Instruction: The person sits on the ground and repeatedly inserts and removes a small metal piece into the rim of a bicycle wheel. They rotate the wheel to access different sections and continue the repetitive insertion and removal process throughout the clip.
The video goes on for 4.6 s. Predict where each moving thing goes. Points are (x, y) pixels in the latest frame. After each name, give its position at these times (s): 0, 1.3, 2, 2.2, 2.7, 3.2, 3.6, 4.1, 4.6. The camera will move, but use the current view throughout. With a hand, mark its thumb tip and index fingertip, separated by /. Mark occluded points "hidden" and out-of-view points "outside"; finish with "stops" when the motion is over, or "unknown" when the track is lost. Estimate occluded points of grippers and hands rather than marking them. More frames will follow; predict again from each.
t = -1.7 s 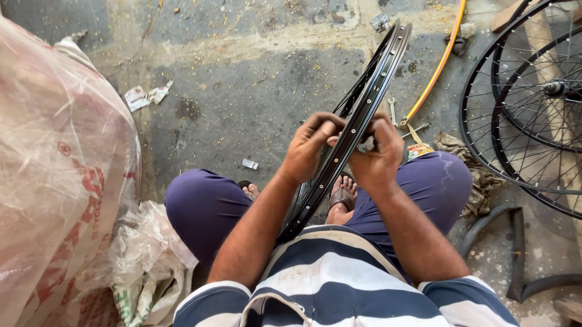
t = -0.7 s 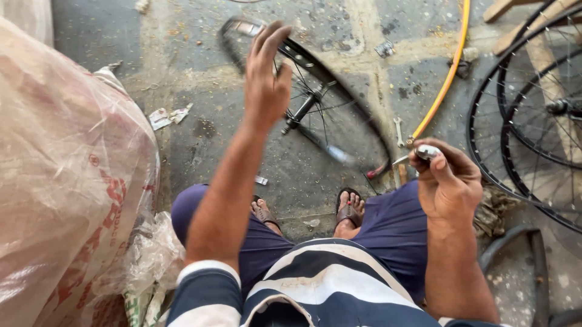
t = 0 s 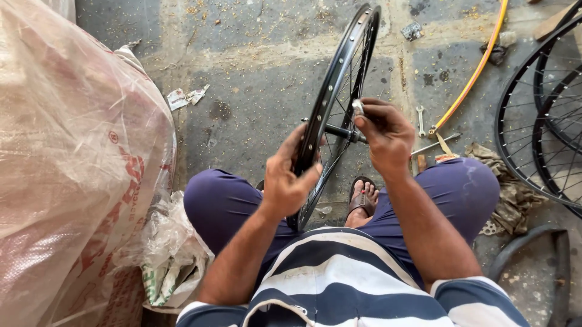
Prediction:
black spoked bicycle wheel: (335, 123) (333, 125) (332, 124) (335, 124) (342, 126) (348, 124) (357, 130) (345, 130) (345, 127)
small metal spoke key: (358, 108) (358, 134) (361, 141) (361, 143) (363, 137) (364, 130) (348, 136) hidden hidden
left hand: (316, 166)/(305, 120) (348, 169)/(317, 116) (347, 177)/(318, 124) (351, 179)/(323, 125) (354, 183)/(329, 128) (337, 208)/(317, 164) (335, 211)/(320, 172) (363, 156)/(330, 98) (361, 168)/(321, 105)
right hand: (356, 121)/(362, 109) (343, 134)/(345, 115) (343, 143)/(335, 121) (337, 132)/(356, 136) (359, 149)/(341, 129) (357, 144)/(371, 121) (359, 135)/(352, 126) (358, 133)/(354, 120) (352, 146)/(352, 135)

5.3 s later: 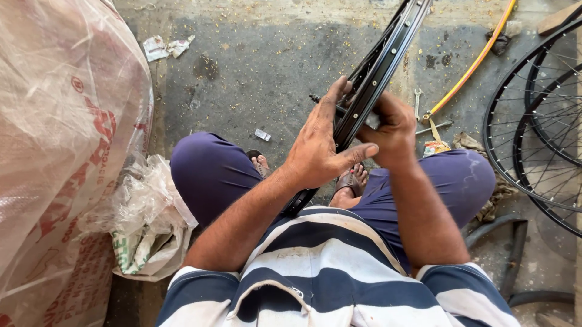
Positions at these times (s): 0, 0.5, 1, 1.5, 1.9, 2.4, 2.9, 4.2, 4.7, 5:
black spoked bicycle wheel: (357, 105) (358, 110) (364, 115) (366, 116) (364, 114) (366, 105) (361, 104) (357, 103) (351, 102) (346, 99)
small metal spoke key: (372, 121) (350, 112) (377, 132) (384, 134) (377, 132) hidden hidden hidden (359, 121) (359, 121)
left hand: (375, 153)/(337, 79) (345, 110)/(368, 109) (335, 106)/(359, 111) (353, 115)/(372, 119) (335, 105)/(344, 93) (366, 150)/(362, 118) (357, 149)/(339, 98) (350, 154)/(315, 97) (350, 148)/(316, 86) (373, 86)/(364, 9)
right hand: (350, 122)/(362, 102) (359, 127)/(363, 107) (340, 115)/(365, 115) (365, 142)/(357, 106) (339, 122)/(369, 120) (353, 139)/(363, 117) (345, 141)/(356, 115) (361, 114)/(343, 101) (343, 126)/(354, 115) (352, 106)/(350, 98)

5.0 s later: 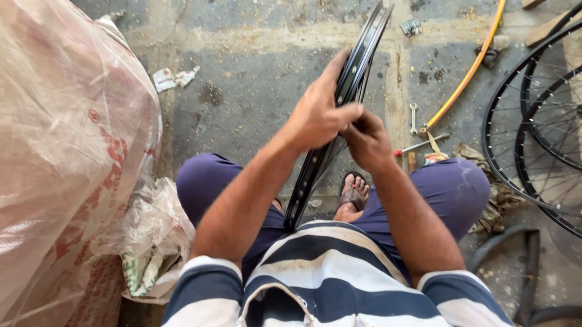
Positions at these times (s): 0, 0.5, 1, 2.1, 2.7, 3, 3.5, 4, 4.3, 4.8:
black spoked bicycle wheel: (336, 118) (330, 116) (335, 119) (332, 116) (345, 117) (344, 119) (345, 118) (343, 114) (342, 115) (350, 116)
small metal spoke key: (351, 138) (350, 138) (349, 137) hidden hidden (360, 141) (362, 129) (364, 117) (365, 110) hidden
left hand: (360, 105)/(346, 38) (331, 164)/(314, 103) (343, 168)/(310, 108) (338, 162)/(316, 107) (350, 172)/(330, 113) (354, 175)/(334, 116) (353, 174)/(331, 117) (343, 166)/(335, 129) (341, 167)/(317, 119) (326, 200)/(310, 165)
right hand: (345, 124)/(342, 117) (343, 125)/(339, 114) (324, 128)/(344, 119) (319, 130)/(315, 108) (356, 140)/(355, 122) (340, 137)/(347, 115) (328, 141)/(330, 121) (346, 139)/(341, 122) (371, 117)/(373, 107) (357, 117)/(346, 104)

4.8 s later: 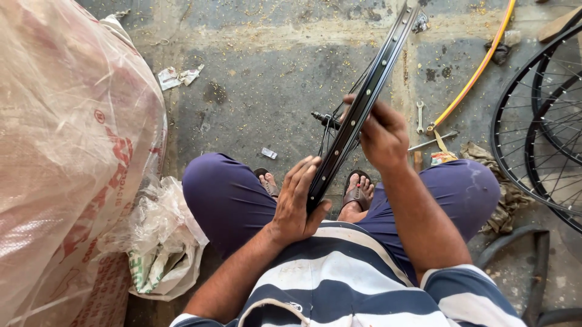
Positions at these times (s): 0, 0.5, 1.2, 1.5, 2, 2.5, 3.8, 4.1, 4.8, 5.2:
black spoked bicycle wheel: (355, 116) (359, 120) (355, 125) (360, 126) (361, 129) (361, 136) (370, 130) (364, 129) (351, 121) (358, 120)
small metal spoke key: hidden hidden (378, 150) (383, 147) (373, 148) (352, 143) (388, 142) (377, 146) (384, 113) hidden
left hand: (330, 201)/(313, 165) (331, 213)/(316, 174) (335, 139)/(353, 128) (350, 124)/(375, 132) (314, 120)/(370, 135) (347, 148)/(366, 143) (345, 133)/(370, 136) (323, 127)/(365, 125) (335, 185)/(328, 141) (329, 208)/(322, 174)
right hand: (362, 117)/(351, 103) (342, 150)/(346, 125) (354, 147)/(355, 130) (358, 158)/(352, 126) (334, 140)/(361, 137) (363, 157)/(360, 125) (367, 158)/(354, 129) (355, 150)/(363, 131) (374, 127)/(394, 113) (369, 119)/(376, 104)

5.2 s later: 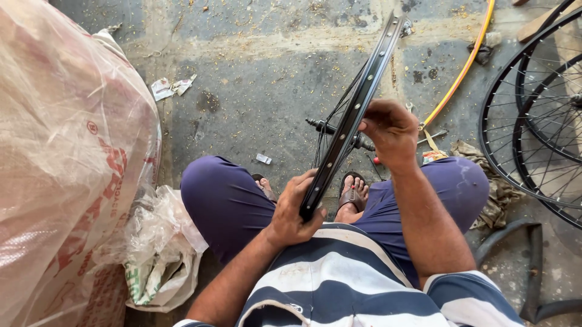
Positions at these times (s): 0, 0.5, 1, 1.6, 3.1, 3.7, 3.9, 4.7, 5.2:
black spoked bicycle wheel: (347, 123) (335, 126) (338, 124) (335, 124) (345, 117) (347, 122) (352, 121) (352, 120) (351, 116)
small metal spoke key: hidden hidden hidden hidden (363, 126) (337, 117) (341, 121) hidden hidden
left hand: (323, 210)/(314, 176) (352, 143)/(332, 90) (354, 153)/(330, 99) (351, 157)/(327, 106) (342, 185)/(319, 138) (332, 209)/(313, 168) (333, 212)/(315, 171) (333, 213)/(315, 171) (351, 176)/(329, 124)
right hand: (358, 121)/(364, 106) (345, 115)/(346, 89) (353, 117)/(353, 100) (331, 120)/(326, 97) (354, 139)/(372, 113) (357, 123)/(344, 104) (361, 131)/(354, 111) (333, 125)/(356, 128) (357, 142)/(342, 120)

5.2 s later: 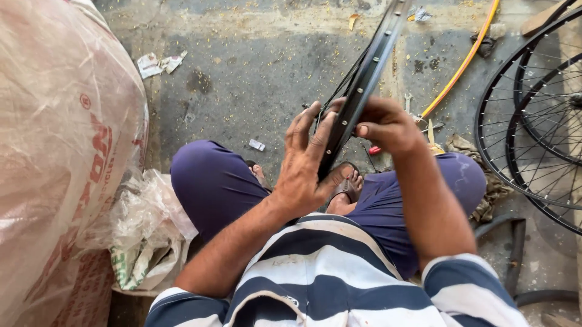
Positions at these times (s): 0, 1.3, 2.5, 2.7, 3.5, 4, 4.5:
right hand: (358, 132)/(343, 108) (347, 119)/(359, 118) (348, 122)/(362, 123) (353, 133)/(352, 120) (348, 128)/(353, 117) (356, 124)/(340, 112) (342, 119)/(356, 115)

